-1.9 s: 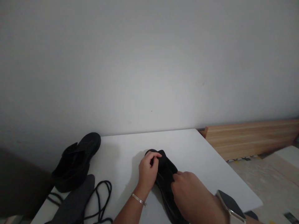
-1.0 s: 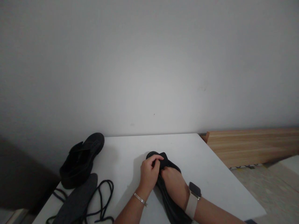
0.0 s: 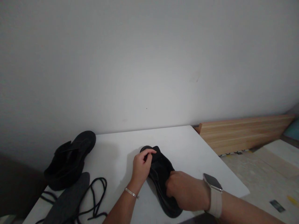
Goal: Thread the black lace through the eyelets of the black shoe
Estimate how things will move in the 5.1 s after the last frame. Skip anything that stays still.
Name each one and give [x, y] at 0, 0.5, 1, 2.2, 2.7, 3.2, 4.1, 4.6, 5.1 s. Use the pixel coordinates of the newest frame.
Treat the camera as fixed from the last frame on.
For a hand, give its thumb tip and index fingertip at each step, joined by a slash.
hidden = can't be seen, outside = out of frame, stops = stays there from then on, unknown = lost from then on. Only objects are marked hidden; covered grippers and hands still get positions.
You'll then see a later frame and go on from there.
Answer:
black shoe: [161, 180] [162, 181] [144, 189] [143, 183] stops
black shoelace: [96, 199] [96, 199] [96, 199] [99, 202] [118, 193] [129, 196] [138, 154] [138, 152] [140, 152]
left hand: [150, 153]/[156, 153] [152, 151]/[154, 146] [145, 178]/[149, 176] [96, 202]/[97, 202] [98, 212]/[102, 206] [52, 194]/[52, 190] [118, 159]/[115, 157] [122, 161]/[120, 157] [128, 162]/[126, 164]
right hand: [177, 195]/[176, 202] [168, 163]/[166, 154] [157, 167]/[155, 165] [160, 177]/[155, 170] outside [195, 182]/[193, 193] [169, 144]/[166, 155] [162, 147]/[157, 156] [165, 146]/[159, 151]

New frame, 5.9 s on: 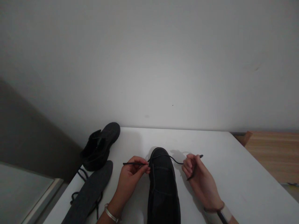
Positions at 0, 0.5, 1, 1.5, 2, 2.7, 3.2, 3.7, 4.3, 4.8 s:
left hand: [149, 165]/[146, 164] [150, 167]/[148, 167] [151, 168]/[149, 168] [150, 167]/[148, 167] [150, 166]/[148, 167] [149, 166]/[149, 167] [150, 168]/[152, 167] [147, 165]/[147, 167] stops
right hand: [195, 155]/[188, 159] [199, 156]/[183, 166] [188, 161]/[180, 165] [180, 165]/[176, 164] [178, 165]/[176, 166] [179, 168]/[176, 165] [175, 169]/[175, 163] [179, 167]/[179, 160] [180, 167]/[177, 168] [177, 169]/[176, 170]

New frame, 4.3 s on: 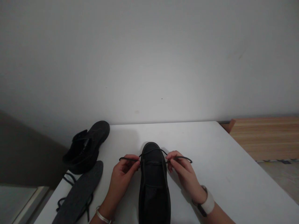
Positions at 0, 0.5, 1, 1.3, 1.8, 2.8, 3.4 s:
black shoe: [154, 182] [154, 182] [154, 182] [154, 182] [154, 182] [154, 193] [150, 211]
black shoelace: [154, 149] [153, 150] [153, 150] [152, 150] [152, 150] [158, 151] [156, 162]
left hand: [140, 162]/[138, 160] [140, 163]/[138, 161] [141, 164]/[139, 162] [141, 164]/[140, 162] [141, 160]/[139, 166] [148, 163]/[153, 163] [155, 168]/[161, 173]
right hand: [170, 159]/[167, 160] [167, 161]/[167, 162] [171, 159]/[170, 160] [166, 162]/[166, 163] [169, 161]/[176, 179] [157, 170]/[151, 169] [157, 172]/[158, 170]

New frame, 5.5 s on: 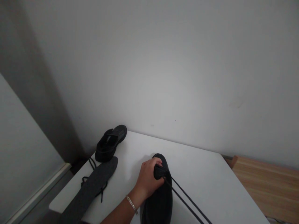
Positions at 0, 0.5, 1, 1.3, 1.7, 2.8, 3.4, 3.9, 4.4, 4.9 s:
black shoelace: hidden hidden [205, 178] [224, 178] [179, 160] [164, 168] stops
left hand: [161, 179]/[163, 165] [162, 178]/[163, 165] [177, 181]/[180, 183] [207, 190]/[210, 174] [139, 135]/[138, 136] [150, 169]/[151, 171] stops

